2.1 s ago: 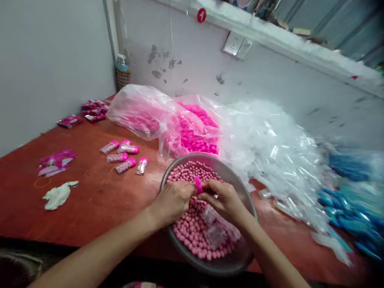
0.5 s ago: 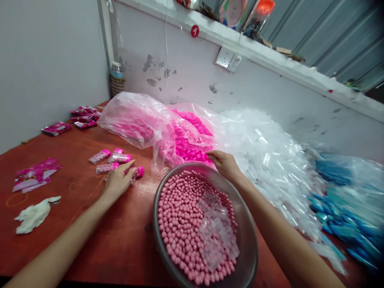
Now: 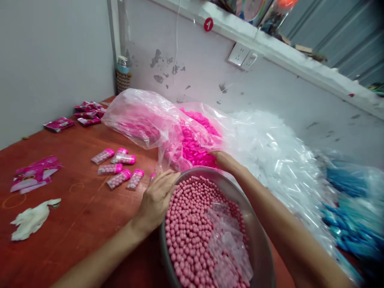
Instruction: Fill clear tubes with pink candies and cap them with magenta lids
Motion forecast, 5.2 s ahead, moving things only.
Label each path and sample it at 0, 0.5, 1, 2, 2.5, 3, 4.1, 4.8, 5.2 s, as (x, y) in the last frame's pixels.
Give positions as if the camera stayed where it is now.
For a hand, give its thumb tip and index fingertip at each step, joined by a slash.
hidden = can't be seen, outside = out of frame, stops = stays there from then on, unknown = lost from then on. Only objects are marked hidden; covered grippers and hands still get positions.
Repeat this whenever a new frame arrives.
clear plastic tube: hidden (215, 211) (219, 202) (196, 199) (206, 206) (206, 207) (199, 194) (197, 200) (202, 198)
magenta flip lid: hidden hidden hidden hidden hidden hidden (215, 172) (208, 198) (210, 193)
left hand: (173, 184)/(178, 172) (179, 171)/(183, 162) (217, 228)/(216, 207) (192, 196)/(195, 179) (205, 213)/(212, 210) (202, 206)/(210, 202) (200, 199)/(204, 189) (204, 205)/(206, 194) (204, 207)/(209, 196)
right hand: (214, 158)/(206, 154) (222, 208)/(219, 209) (225, 204)/(223, 196) (200, 204)/(198, 200) (212, 218)/(211, 205) (219, 183)/(215, 179) (218, 168)/(216, 165) (216, 200)/(208, 191) (219, 202)/(211, 183)

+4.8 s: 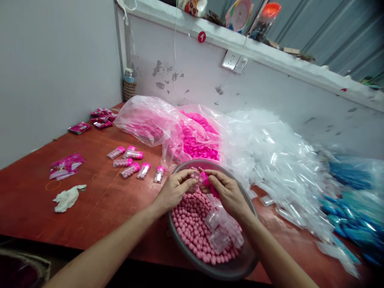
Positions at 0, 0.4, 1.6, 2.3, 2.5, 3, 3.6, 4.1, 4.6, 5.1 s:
clear plastic tube: (195, 181) (199, 180) (198, 185) (196, 193) (187, 180) (154, 169) stops
magenta flip lid: (204, 179) (205, 174) (206, 183) (202, 188) (195, 174) (155, 162) stops
clear plastic tube: hidden hidden hidden hidden hidden (212, 196) (212, 196) (194, 187) (204, 186) (204, 190)
left hand: (199, 179)/(201, 174) (199, 182)/(203, 176) (199, 184)/(205, 177) (198, 186)/(207, 182) (189, 174)/(194, 165) (189, 175)/(192, 165) (207, 201)/(214, 200) (190, 179)/(197, 171) (202, 188)/(207, 187) (202, 191)/(208, 191)
right hand: (209, 177)/(203, 173) (210, 177)/(204, 164) (224, 186)/(218, 177) (202, 183)/(195, 183) (206, 173)/(193, 172) (213, 196)/(213, 194) (210, 201)/(207, 195) (193, 190)/(188, 191) (207, 194)/(207, 182) (210, 199)/(206, 193)

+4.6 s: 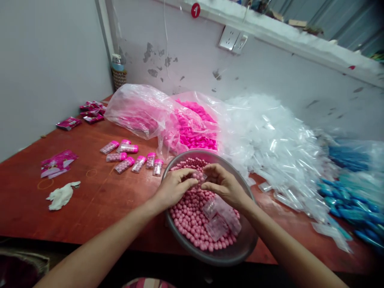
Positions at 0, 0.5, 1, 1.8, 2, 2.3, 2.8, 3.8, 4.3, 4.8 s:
clear plastic tube: (200, 177) (199, 182) (200, 180) (202, 180) (201, 179) (195, 173) (189, 174) (201, 181) (199, 180) (195, 189)
magenta flip lid: hidden hidden hidden hidden hidden hidden (200, 173) (211, 181) (216, 178) (202, 188)
left hand: (198, 180)/(203, 178) (198, 182)/(204, 182) (194, 177)/(201, 172) (193, 173)/(201, 169) (192, 174)/(200, 167) (189, 170)/(195, 164) (192, 171)/(195, 167) (198, 182)/(206, 181) (198, 182)/(204, 176) (198, 188)/(205, 185)
right hand: (203, 185)/(203, 173) (206, 191)/(202, 184) (200, 138)/(200, 138) unknown

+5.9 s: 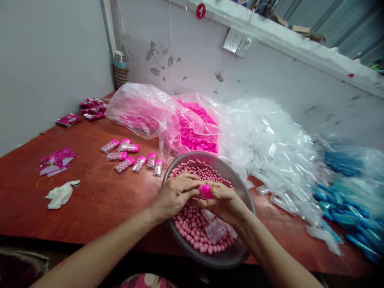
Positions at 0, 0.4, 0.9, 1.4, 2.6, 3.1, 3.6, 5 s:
clear plastic tube: (198, 194) (186, 174) (146, 165) stops
magenta flip lid: (205, 191) (193, 167) (155, 165) stops
clear plastic tube: hidden hidden hidden (217, 190) (200, 183) (199, 184) (198, 178) (200, 180)
left hand: (199, 191)/(210, 184) (183, 170)/(189, 160) (172, 171)/(177, 162) (181, 179)/(189, 173) (198, 185)/(205, 184) (199, 187)/(204, 190) (195, 178)/(202, 177) (198, 181)/(205, 175)
right hand: (208, 191)/(197, 185) (208, 168)/(195, 166) (199, 140)/(195, 141) (218, 188)/(217, 190) (200, 192)/(201, 184) (205, 191)/(199, 186) (204, 146)/(203, 150) (212, 183)/(205, 170)

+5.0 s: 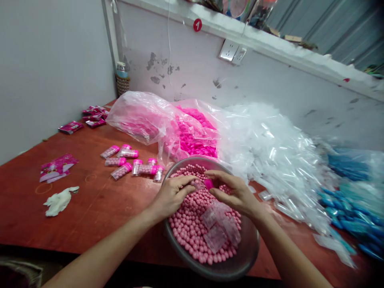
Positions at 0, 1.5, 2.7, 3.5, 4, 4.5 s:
clear plastic tube: (197, 184) (197, 190) (191, 195) (196, 196) (192, 195) hidden
magenta flip lid: (209, 184) (211, 197) (197, 192) (203, 192) (198, 189) hidden
left hand: (195, 186)/(202, 179) (195, 189)/(202, 185) (191, 195)/(199, 193) (195, 194)/(202, 187) (191, 189)/(200, 184) (174, 171)/(177, 161)
right hand: (210, 188)/(202, 174) (213, 201)/(204, 196) (199, 197)/(193, 192) (212, 189)/(201, 183) (198, 182)/(188, 187) (211, 166)/(208, 167)

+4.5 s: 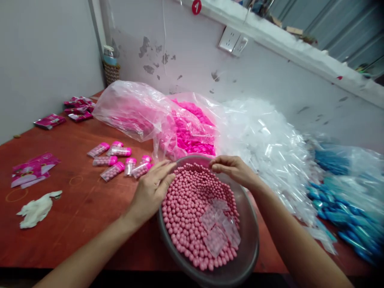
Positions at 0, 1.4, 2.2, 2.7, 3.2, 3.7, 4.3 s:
clear plastic tube: hidden (200, 189) (202, 188) (199, 187) (199, 187) (193, 183) (198, 197)
magenta flip lid: hidden hidden hidden hidden hidden (206, 169) (206, 177)
left hand: (173, 174)/(176, 162) (198, 194)/(202, 184) (197, 191)/(203, 187) (198, 190)/(204, 187) (198, 191)/(203, 189) (194, 185)/(199, 177) (201, 193)/(203, 191)
right hand: (212, 167)/(209, 167) (205, 193)/(205, 186) (214, 175)/(209, 171) (205, 154)/(201, 153) (194, 137)/(194, 141) (213, 165)/(211, 165) (209, 198)/(199, 192)

